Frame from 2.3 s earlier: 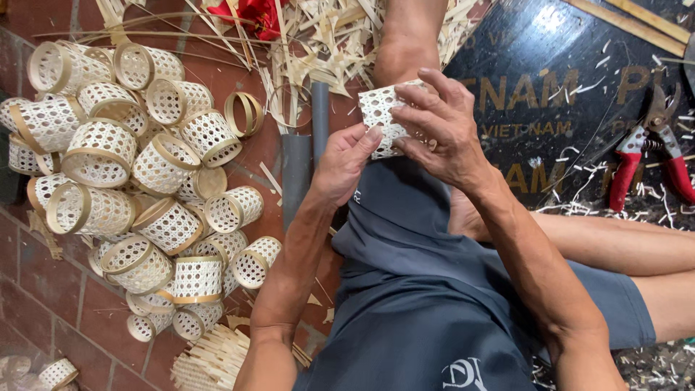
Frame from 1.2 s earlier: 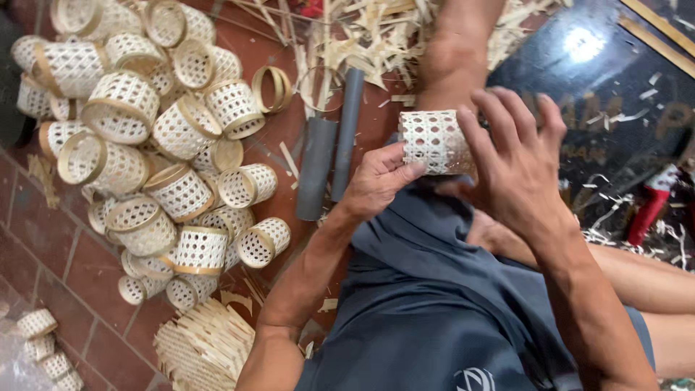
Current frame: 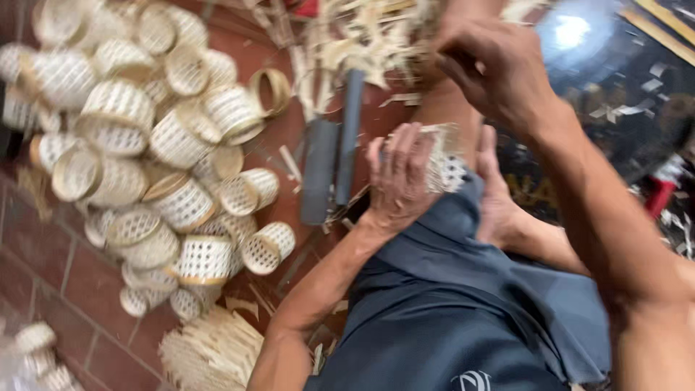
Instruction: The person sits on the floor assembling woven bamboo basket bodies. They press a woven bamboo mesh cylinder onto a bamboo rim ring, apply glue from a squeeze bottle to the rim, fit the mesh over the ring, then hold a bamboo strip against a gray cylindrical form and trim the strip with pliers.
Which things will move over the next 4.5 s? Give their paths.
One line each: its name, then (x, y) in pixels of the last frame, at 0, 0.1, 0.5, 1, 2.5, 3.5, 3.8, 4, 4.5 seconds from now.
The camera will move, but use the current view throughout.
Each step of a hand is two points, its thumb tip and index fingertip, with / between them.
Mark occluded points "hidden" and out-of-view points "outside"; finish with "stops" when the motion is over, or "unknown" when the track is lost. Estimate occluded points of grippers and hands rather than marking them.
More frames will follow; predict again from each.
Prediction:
woven bamboo mesh cylinder: (440, 159) (435, 158) (428, 153) (428, 143) (440, 148) (482, 153) (546, 152) (554, 158) (564, 166)
bamboo rim ring: (323, 90) (323, 90) (344, 78) (448, 76) (455, 139) (520, 136) (553, 151) (556, 156) (566, 164)
left hand: (452, 173)/(426, 135) (456, 176)/(424, 135) (455, 178)/(418, 133) (453, 178)/(403, 107) (443, 178)/(434, 108) (451, 202)/(445, 88) (536, 124)/(539, 125) (541, 139)/(531, 142) (550, 154)/(543, 142)
right hand: (438, 68)/(448, 60) (372, 57)/(379, 50) (339, 55)/(341, 57) (471, 61)/(463, 50) (452, 174)/(465, 149) (499, 174)/(505, 157) (570, 162)/(569, 145) (584, 164)/(567, 156) (595, 168)/(579, 160)

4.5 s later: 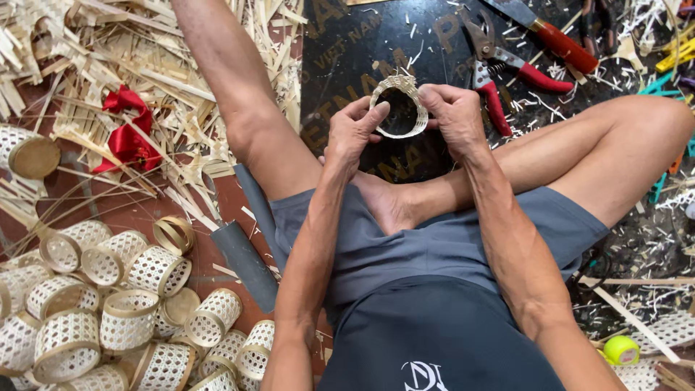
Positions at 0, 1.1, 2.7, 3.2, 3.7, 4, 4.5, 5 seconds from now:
woven bamboo mesh cylinder: (399, 108) (403, 122) (397, 117) stops
bamboo rim ring: (399, 105) (403, 119) (396, 116) stops
bamboo rim ring: hidden hidden outside outside (484, 16) (453, 79) (421, 127) (405, 132)
left hand: (384, 107)/(382, 99) (383, 90)/(381, 94) (365, 134)/(356, 119) (355, 132)/(349, 117) (337, 127)/(330, 111) (375, 106)/(378, 82) (381, 151)/(377, 126) (370, 144)/(365, 115)
right hand: (423, 91)/(417, 91) (413, 91)/(407, 84) outside outside unknown

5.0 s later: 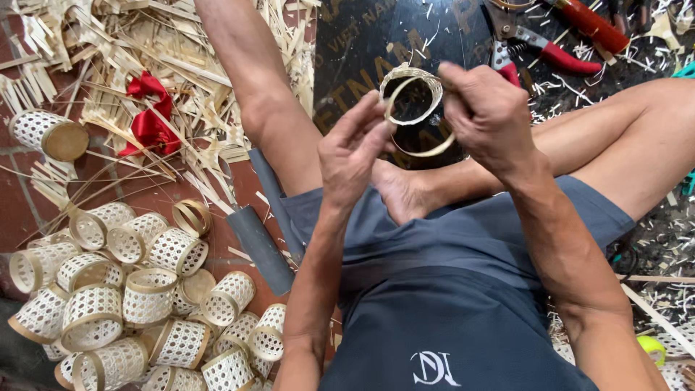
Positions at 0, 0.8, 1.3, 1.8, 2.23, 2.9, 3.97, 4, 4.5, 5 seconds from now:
woven bamboo mesh cylinder: (410, 96) (408, 103) (405, 101) (407, 105) stops
bamboo rim ring: (421, 115) (408, 103) (405, 100) (408, 103) (407, 105) (406, 108) (412, 105) (411, 105) stops
left hand: (384, 127)/(380, 98) (385, 90)/(383, 85) (386, 67)/(399, 65) (376, 67)/(396, 60) (395, 75)/(401, 61) (398, 88)/(410, 73) (403, 77)/(397, 82) (403, 77)/(397, 82) (395, 83)/(394, 88) (395, 85)/(390, 90)
right hand: (449, 95)/(448, 73) (427, 76)/(432, 74) (424, 72)/(423, 76) (429, 71)/(422, 76) (415, 85)/(422, 62) (417, 89)/(418, 83) (436, 103)/(427, 72) (436, 104)/(427, 72) (414, 80)/(425, 84) (404, 88)/(418, 85)

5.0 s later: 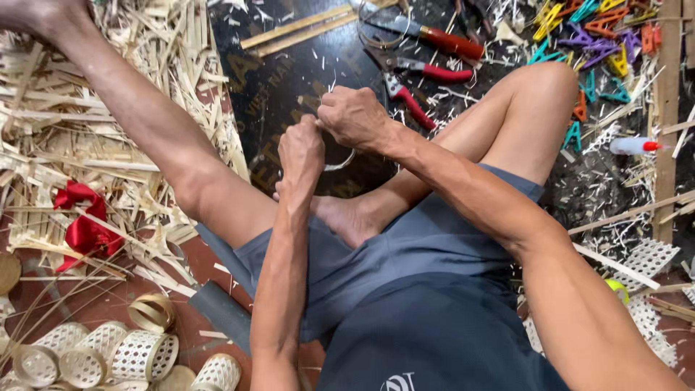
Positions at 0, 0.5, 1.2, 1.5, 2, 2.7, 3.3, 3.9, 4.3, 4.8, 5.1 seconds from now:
woven bamboo mesh cylinder: (331, 141) (330, 142) (336, 134) (334, 131) (338, 133) (329, 142) (334, 144) (326, 148) (330, 156) stops
bamboo rim ring: (331, 142) (330, 143) (335, 133) (334, 130) (338, 133) (330, 142) (334, 144) (326, 149) (330, 157) stops
left hand: (314, 125)/(312, 130) (316, 120)/(304, 121) (313, 120)/(314, 125) (313, 117)/(313, 117) (314, 120)/(312, 118) (308, 146)/(305, 143) (310, 122)/(312, 124) (313, 132)/(315, 137) stops
right hand: (321, 125)/(331, 120) (319, 121)/(325, 119) (339, 166)/(342, 158) (337, 169)/(341, 164) (352, 132)/(358, 121) (349, 145)/(356, 137) (339, 119)/(339, 114) (335, 125)/(335, 122) (316, 138)/(329, 132) (317, 136)/(317, 131) (326, 137)/(329, 126)

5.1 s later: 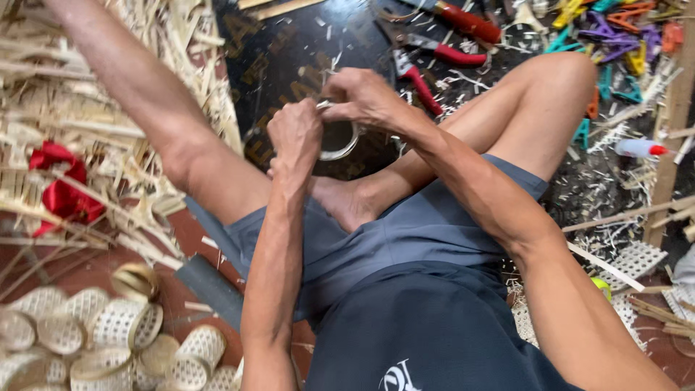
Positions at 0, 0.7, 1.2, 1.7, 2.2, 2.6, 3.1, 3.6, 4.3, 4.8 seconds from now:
woven bamboo mesh cylinder: (333, 130) (345, 148) (343, 123) (344, 125) (351, 137) (351, 139) (352, 137) (354, 134) (353, 128) (346, 129)
bamboo rim ring: (333, 129) (350, 146) (343, 123) (344, 125) (351, 137) (351, 139) (353, 137) (354, 134) (353, 128) (346, 129)
bamboo rim ring: (333, 131) (312, 159) (341, 123) (342, 125) (349, 137) (349, 139) (349, 136) (352, 134) (352, 128) (346, 128)
left hand: (313, 110)/(312, 116) (332, 127)/(339, 119) (323, 119)/(325, 119) (321, 121)/(320, 114) (331, 132)/(329, 125) (331, 133)/(328, 127) (333, 147)/(327, 133) (337, 117)/(330, 99) (336, 105)/(338, 105) (330, 106)/(331, 111)
right hand: (329, 114)/(333, 102) (363, 119)/(347, 108) (351, 100)/(352, 98) (342, 95)/(343, 100) (345, 105)/(349, 109) (342, 106)/(347, 110) (375, 132)/(377, 129) (357, 117)/(355, 89) (352, 103)/(362, 103) (345, 109)/(354, 109)

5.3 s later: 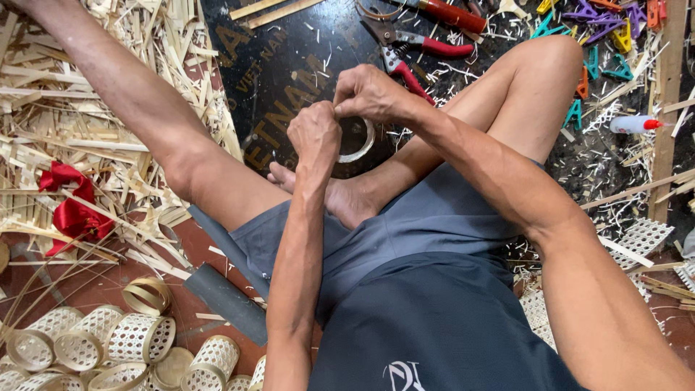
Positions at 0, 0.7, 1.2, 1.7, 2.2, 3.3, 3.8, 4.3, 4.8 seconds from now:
woven bamboo mesh cylinder: (347, 134) (345, 132) (349, 124) (353, 134) (352, 147) (343, 133) (328, 113) (336, 123) (337, 126)
bamboo rim ring: (347, 134) (345, 132) (349, 124) (353, 134) (352, 147) (336, 111) (327, 109) (337, 123) (338, 128)
bamboo rim ring: (346, 133) (345, 130) (347, 123) (350, 134) (352, 143) (353, 161) (331, 122) stops
left hand: (328, 112)/(329, 118) (336, 117)/(327, 99) (329, 127)/(322, 110) (335, 131)/(330, 116) (331, 143)/(328, 131) (340, 181)/(317, 151) (316, 145)/(307, 133) (318, 140)/(316, 139) (311, 121)/(312, 119)
right hand: (339, 112)/(340, 107) (347, 112)/(355, 111) (364, 109)/(367, 103) (367, 111)/(368, 107) (369, 142)/(382, 134) (385, 134)/(382, 127) (364, 114)/(359, 106) (360, 119)/(363, 119) (349, 102)/(346, 98)

